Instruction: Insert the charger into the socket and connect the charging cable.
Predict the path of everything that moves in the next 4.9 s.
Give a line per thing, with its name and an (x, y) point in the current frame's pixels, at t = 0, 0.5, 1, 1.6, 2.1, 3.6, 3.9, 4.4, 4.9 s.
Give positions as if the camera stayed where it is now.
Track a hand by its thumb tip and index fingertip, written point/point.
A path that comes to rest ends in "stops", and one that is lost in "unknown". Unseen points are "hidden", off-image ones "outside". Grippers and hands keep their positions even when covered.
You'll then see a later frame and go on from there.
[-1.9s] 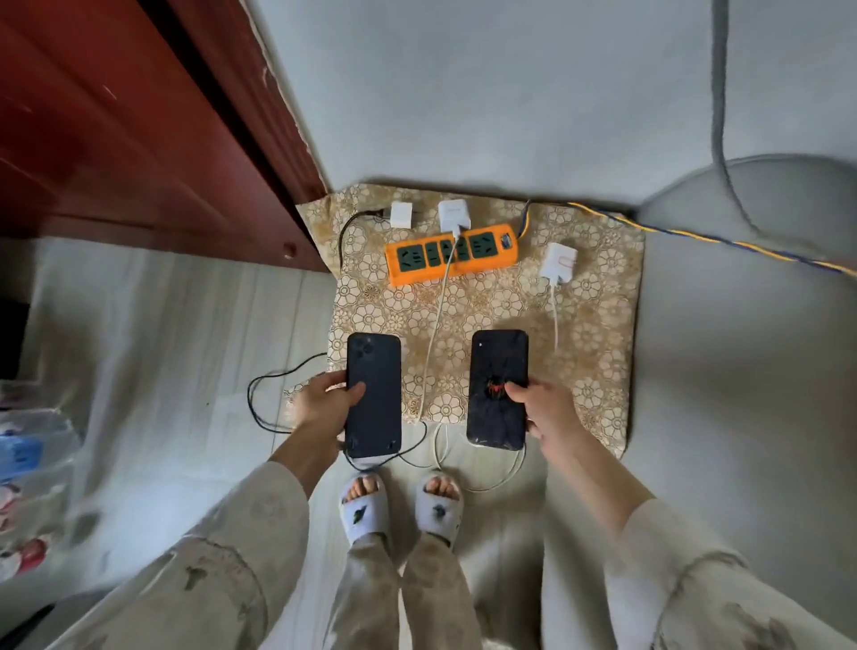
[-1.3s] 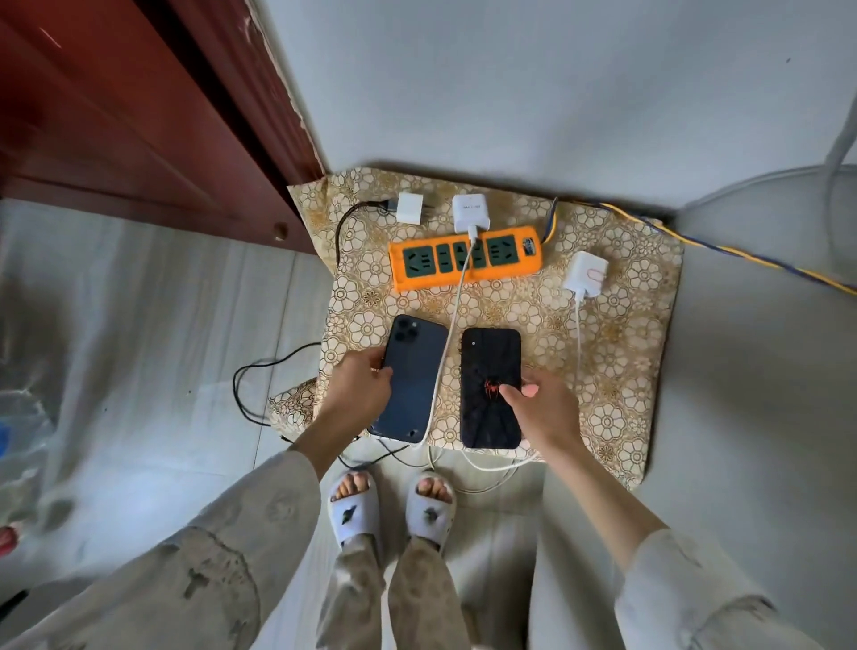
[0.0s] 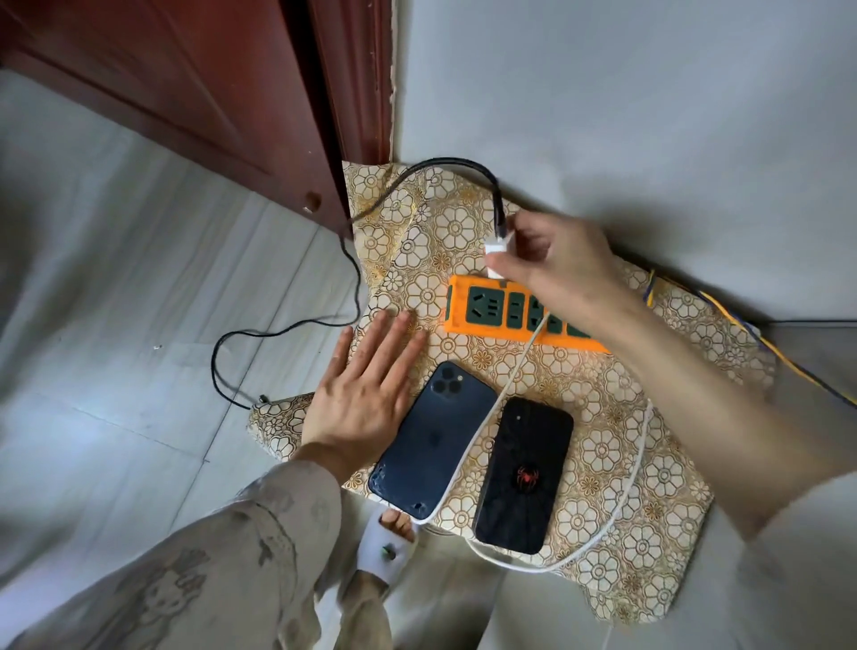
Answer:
small white charger adapter: (499, 255) (510, 300) (502, 305) (501, 305) (505, 316) stops
black multi-head charging cable: (268, 332) (268, 332) (268, 332) (268, 332) (313, 332) (359, 415) (367, 372) hidden hidden
left hand: (405, 379)/(416, 326) (404, 379)/(414, 327) (405, 378)/(414, 327) (407, 377)/(414, 326) (339, 347)/(344, 301) outside unknown
right hand: (484, 258)/(487, 237) (508, 321)/(506, 276) (503, 323)/(496, 276) (500, 326)/(493, 276) (478, 369)/(504, 322) outside unknown

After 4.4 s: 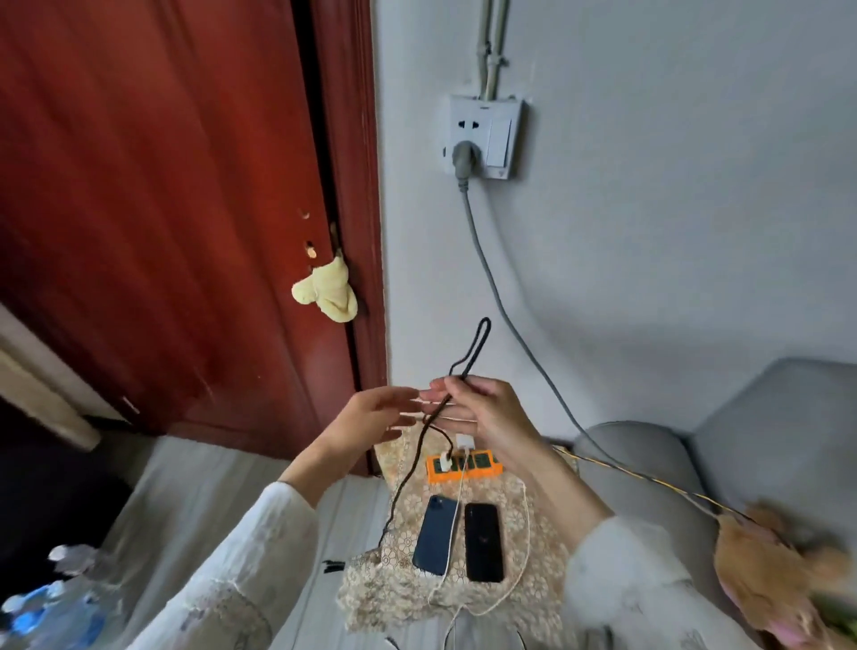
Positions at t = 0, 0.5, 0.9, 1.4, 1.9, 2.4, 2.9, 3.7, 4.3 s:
black multi-head charging cable: (442, 403) (426, 275) (406, 249) (461, 292) (427, 279) (451, 318) (404, 351) (434, 459) (408, 480)
left hand: (400, 412)/(421, 395) (415, 323)/(427, 335) (399, 214)/(415, 225) (446, 366)/(454, 366) (409, 169)/(426, 168) (407, 310)/(409, 283) (316, 340)/(334, 349) (423, 452)/(425, 463) (385, 477)/(376, 507)
right hand: (443, 381)/(427, 387) (475, 298)/(449, 307) (400, 400)/(396, 400) (472, 228)/(461, 226) (422, 375)/(407, 373) (462, 317)/(445, 327) (478, 407)/(475, 416) (460, 468)/(462, 485) (464, 484)/(480, 506)

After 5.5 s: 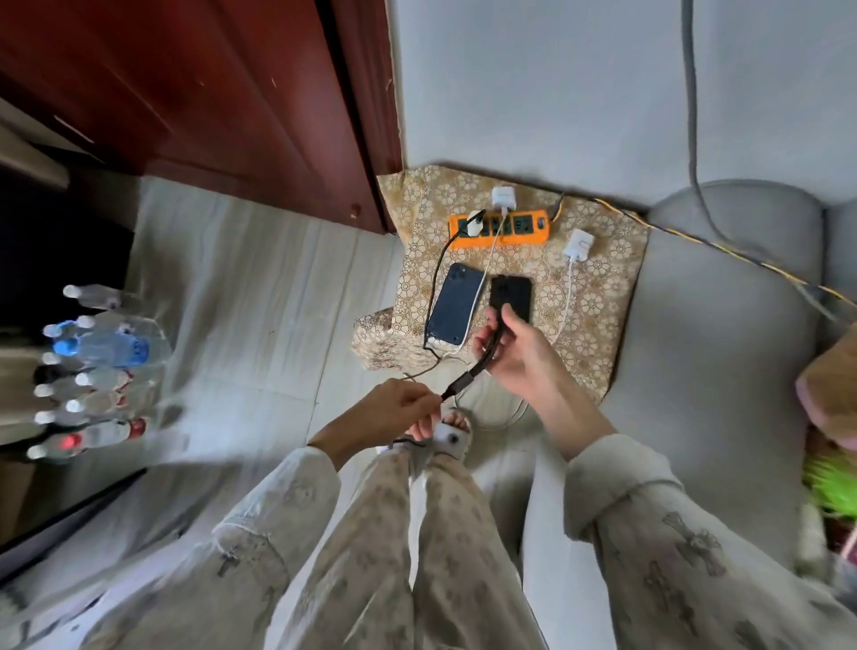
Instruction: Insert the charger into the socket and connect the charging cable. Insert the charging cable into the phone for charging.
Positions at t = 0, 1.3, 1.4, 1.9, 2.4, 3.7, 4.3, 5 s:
blue iPhone: (455, 304) (455, 304) (455, 304) (459, 307) (434, 331) (401, 299) (406, 307) (403, 316)
black multi-head charging cable: (455, 387) (457, 364) (461, 364) (467, 365) (470, 395) (450, 395) (443, 398) (437, 401)
left hand: (435, 397)/(437, 424) (399, 313)/(397, 297) (411, 317)/(414, 301) (453, 314)/(451, 310) (423, 339)/(428, 331) (405, 308)/(409, 296) (408, 313)/(415, 303) (406, 326)/(411, 314)
right hand: (495, 307)/(483, 312) (471, 320)/(460, 321) (477, 320)/(465, 323) (480, 325)/(470, 326) (491, 335)/(476, 337) (464, 345)/(471, 368) (452, 345)/(440, 355) (448, 353)/(440, 368)

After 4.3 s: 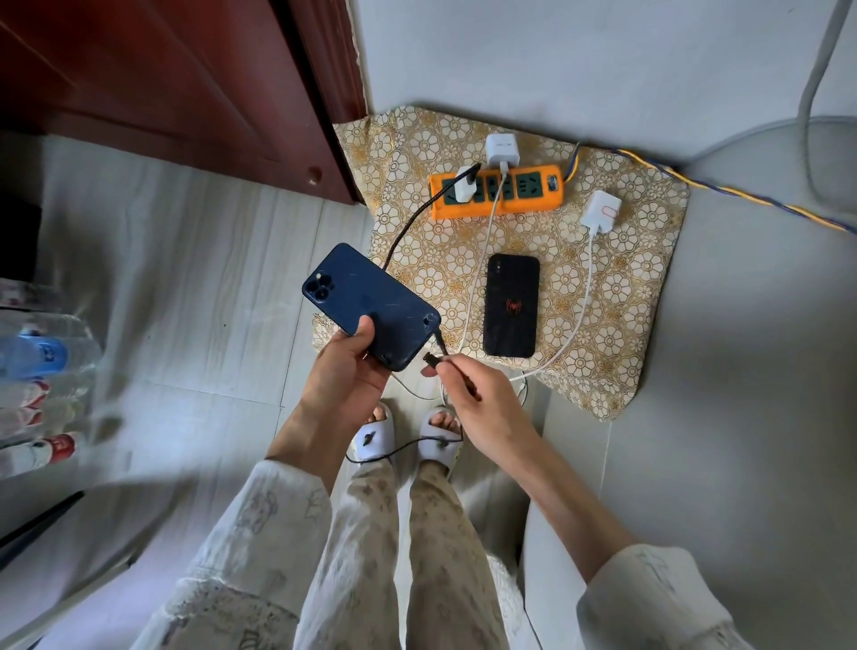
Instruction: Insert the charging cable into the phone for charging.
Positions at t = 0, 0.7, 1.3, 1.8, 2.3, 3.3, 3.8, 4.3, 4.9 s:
blue iPhone: (371, 307) (368, 320) (395, 328) (419, 349) (403, 317) (401, 287) stops
black multi-head charging cable: (428, 438) (421, 440) (425, 434) (396, 444) (391, 422) (357, 393) (309, 351) (344, 382) (344, 382)
left hand: (375, 315)/(385, 300) (373, 333)/(380, 316) (392, 343)/(400, 332) (402, 354)/(401, 347) (373, 334)/(386, 323) (368, 328)/(355, 315) (281, 270)/(298, 256) (332, 348)/(339, 328) (394, 408)/(397, 382)
right hand: (441, 362)/(423, 376) (434, 373)/(424, 393) (429, 381)/(424, 399) (432, 379)/(435, 375) (419, 340)/(416, 338) (403, 319)/(421, 290) (389, 327)/(387, 295) (383, 341)/(384, 304) (496, 377)/(495, 342)

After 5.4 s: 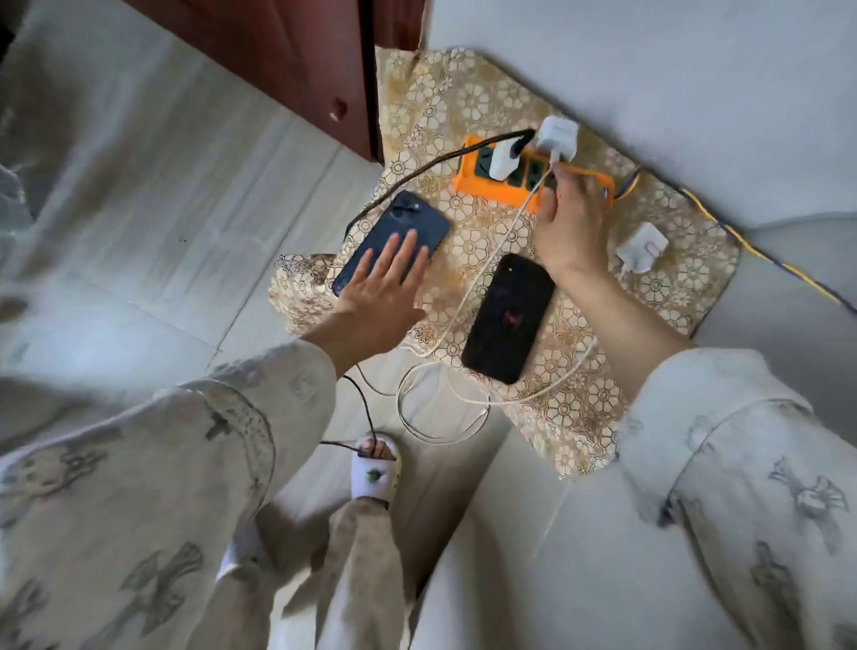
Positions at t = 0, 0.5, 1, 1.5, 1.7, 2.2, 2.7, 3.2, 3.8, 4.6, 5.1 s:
large white charger adapter: (557, 137) (557, 130) (564, 174) (556, 169) (550, 164) (544, 167) (538, 169) (545, 169) stops
white charging cable: (453, 322) (453, 322) (453, 322) (467, 322) (469, 319) (473, 321) (472, 325) (477, 312) (452, 376) (445, 460) hidden
left hand: (426, 305)/(422, 239) (423, 304)/(424, 234) (419, 303)/(423, 235) (418, 302)/(422, 235) (418, 303)/(422, 235) (419, 303)/(421, 235) (421, 303)/(421, 236) (381, 329)/(418, 288) (422, 408)/(428, 423) (391, 560)/(541, 357) unknown
right hand: (549, 187)/(558, 162) (538, 137)/(576, 140) (562, 199)/(564, 146) (563, 190)/(555, 149) (555, 179)/(551, 129) (542, 176)/(543, 133) (542, 176)/(539, 139) (480, 263)/(491, 266) (470, 326)/(446, 327) outside outside

